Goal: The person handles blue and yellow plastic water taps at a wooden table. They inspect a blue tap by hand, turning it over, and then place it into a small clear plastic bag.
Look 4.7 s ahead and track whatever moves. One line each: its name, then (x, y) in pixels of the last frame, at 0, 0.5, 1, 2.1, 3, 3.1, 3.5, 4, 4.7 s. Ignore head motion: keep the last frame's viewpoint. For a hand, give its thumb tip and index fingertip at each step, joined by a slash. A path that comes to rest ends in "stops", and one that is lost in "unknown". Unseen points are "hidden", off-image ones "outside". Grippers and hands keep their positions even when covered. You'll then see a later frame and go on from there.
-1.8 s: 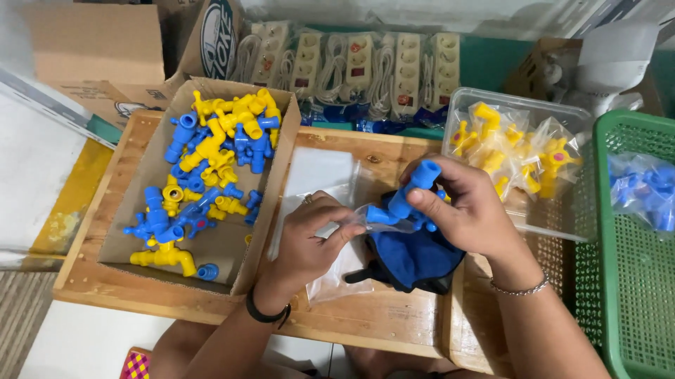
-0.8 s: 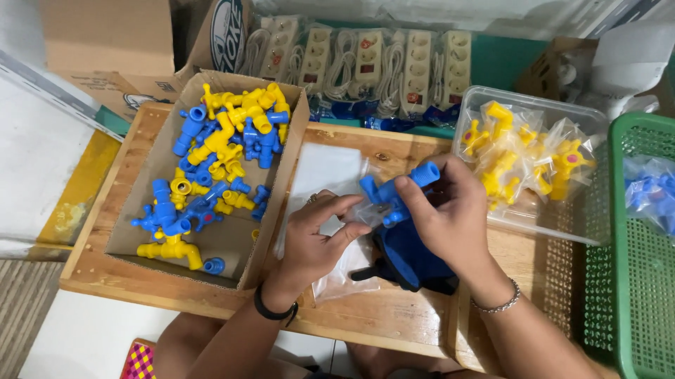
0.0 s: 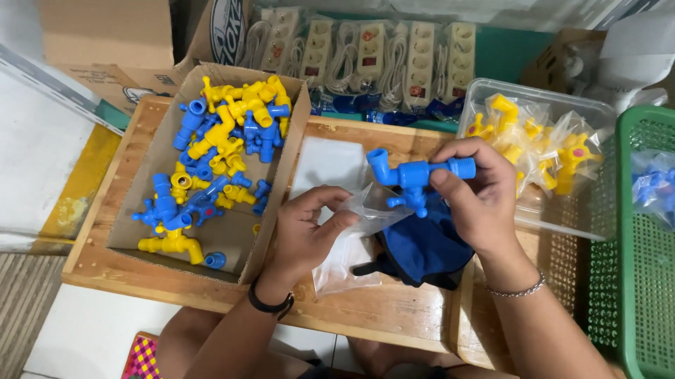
blue plastic water tap: (413, 177) (388, 172) (397, 159) (385, 210) (383, 197) (380, 200) (378, 214) (379, 205) (374, 206)
small clear plastic bag: (371, 213) (366, 210) (364, 211) (348, 209) (353, 208) (351, 209) (349, 212) (344, 209) (341, 203)
left hand: (359, 213)/(348, 193) (354, 210)/(342, 186) (351, 213)/(340, 191) (345, 213)/(338, 195) (341, 211)/(348, 203) (338, 208)/(344, 201) (337, 205)/(344, 202) (345, 211)/(345, 197) (335, 200)/(338, 204)
right hand: (432, 169)/(437, 158) (409, 183)/(420, 181) (404, 180)/(421, 165) (387, 228)/(382, 196) (375, 212)/(377, 199) (370, 219)/(375, 204) (367, 230)/(364, 222) (373, 214)/(372, 197) (371, 216)/(370, 199)

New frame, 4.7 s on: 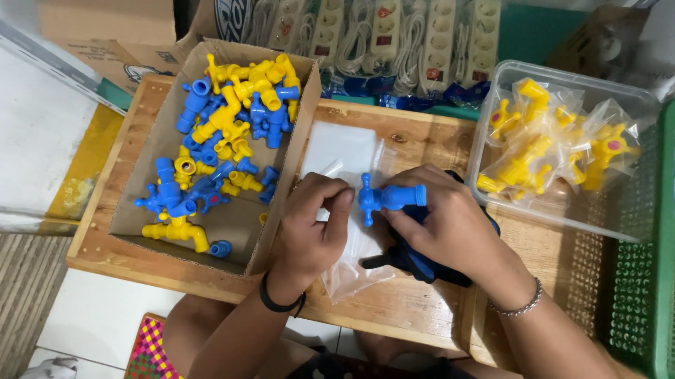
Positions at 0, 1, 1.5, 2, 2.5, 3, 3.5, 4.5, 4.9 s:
blue plastic water tap: (388, 198) (389, 190) (388, 182) (368, 195) (367, 203) (368, 207) (361, 199) (384, 216) (388, 217)
small clear plastic bag: (353, 195) (359, 188) (354, 177) (357, 171) (357, 181) (356, 186) (359, 193) (380, 192) (383, 191)
left hand: (348, 192)/(350, 196) (355, 195)/(349, 186) (359, 196)/(338, 178) (347, 185)/(334, 174) (350, 188)/(339, 173) (348, 197)/(344, 191) (335, 188)/(346, 180) (358, 199)/(374, 201) (361, 199)/(380, 201)
right hand: (386, 208)/(384, 191) (385, 204)/(389, 197) (389, 198)/(400, 189) (379, 207)/(381, 187) (376, 213)/(382, 200) (378, 204)/(391, 205) (376, 209)/(380, 187) (394, 189)/(391, 189) (404, 174)/(396, 183)

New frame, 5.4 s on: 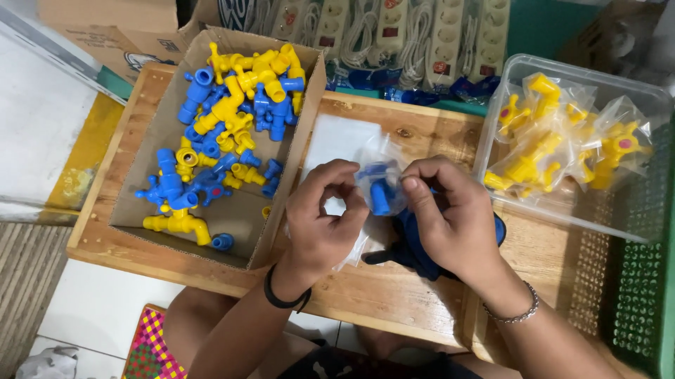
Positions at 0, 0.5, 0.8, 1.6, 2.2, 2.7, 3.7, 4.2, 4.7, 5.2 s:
blue plastic water tap: (380, 193) (373, 199) (369, 200) (387, 198) (400, 168) (404, 177) (358, 172) (370, 164) (397, 185) (397, 199)
small clear plastic bag: (380, 185) (376, 193) (372, 193) (393, 178) (414, 150) (420, 140) (337, 112) (375, 114) (426, 157) (412, 171)
left hand: (355, 188)/(359, 165) (357, 183)/(349, 166) (358, 179)/(342, 164) (364, 155)/(356, 148) (408, 173)/(405, 125) (376, 147)/(369, 179) (314, 114)/(340, 136) (330, 120)/(351, 144) (382, 142)/(398, 164) (370, 157)/(378, 181)
right hand: (416, 171)/(405, 176) (423, 199)/(388, 190) (388, 212)/(392, 202) (442, 166)/(445, 162) (470, 137)/(477, 133) (490, 127)/(498, 127) (385, 191)/(381, 189) (389, 175)/(385, 163) (413, 162)/(426, 155) (447, 172)/(471, 126)

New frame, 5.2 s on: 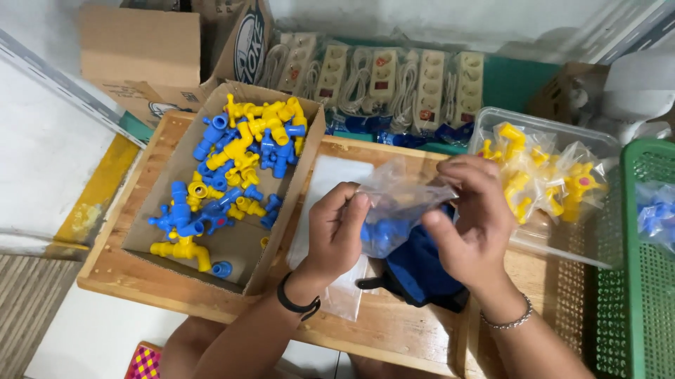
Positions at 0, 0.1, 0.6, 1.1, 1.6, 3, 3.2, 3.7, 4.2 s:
blue plastic water tap: (386, 230) (386, 230) (398, 231) (385, 229) (376, 226) (374, 222) (372, 224) (374, 232) (388, 220)
small clear plastic bag: (399, 205) (398, 205) (414, 215) (398, 212) (391, 202) (372, 193) (367, 201) (372, 215) (380, 214)
left hand: (363, 194)/(371, 214) (362, 192)/(374, 213) (392, 202)/(393, 219) (368, 195)/(367, 222) (354, 182)/(364, 209) (343, 182)/(350, 211) (340, 184)/(348, 215) (352, 197)/(356, 222) (349, 187)/(360, 207)
right hand: (426, 206)/(445, 168) (413, 208)/(431, 177) (411, 209)/(408, 198) (411, 235)/(428, 225) (461, 193)/(481, 191) (377, 220)/(392, 183) (383, 221)/(386, 194) (394, 220)/(394, 205) (409, 212)/(409, 192)

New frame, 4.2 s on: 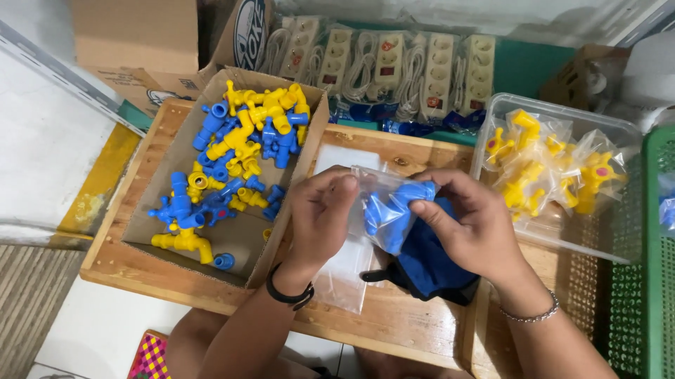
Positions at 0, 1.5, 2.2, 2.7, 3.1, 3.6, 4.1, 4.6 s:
blue plastic water tap: (394, 213) (409, 211) (398, 208) (399, 203) (401, 209) (409, 205) (410, 204) (413, 201)
small clear plastic bag: (386, 206) (403, 211) (393, 206) (391, 203) (395, 209) (400, 205) stops
left hand: (355, 178)/(366, 199) (385, 179)/(381, 202) (369, 175)/(369, 199) (368, 179)/(360, 205) (369, 177)/(361, 205) (380, 186)/(354, 209) (393, 187)/(366, 226) (418, 197)/(396, 213)
right hand: (416, 203)/(417, 183) (423, 175)/(418, 189) (412, 185)/(410, 195) (417, 180)/(412, 192) (414, 176)/(410, 175) (424, 174)/(420, 184) (434, 179)/(428, 189) (439, 181)/(435, 191)

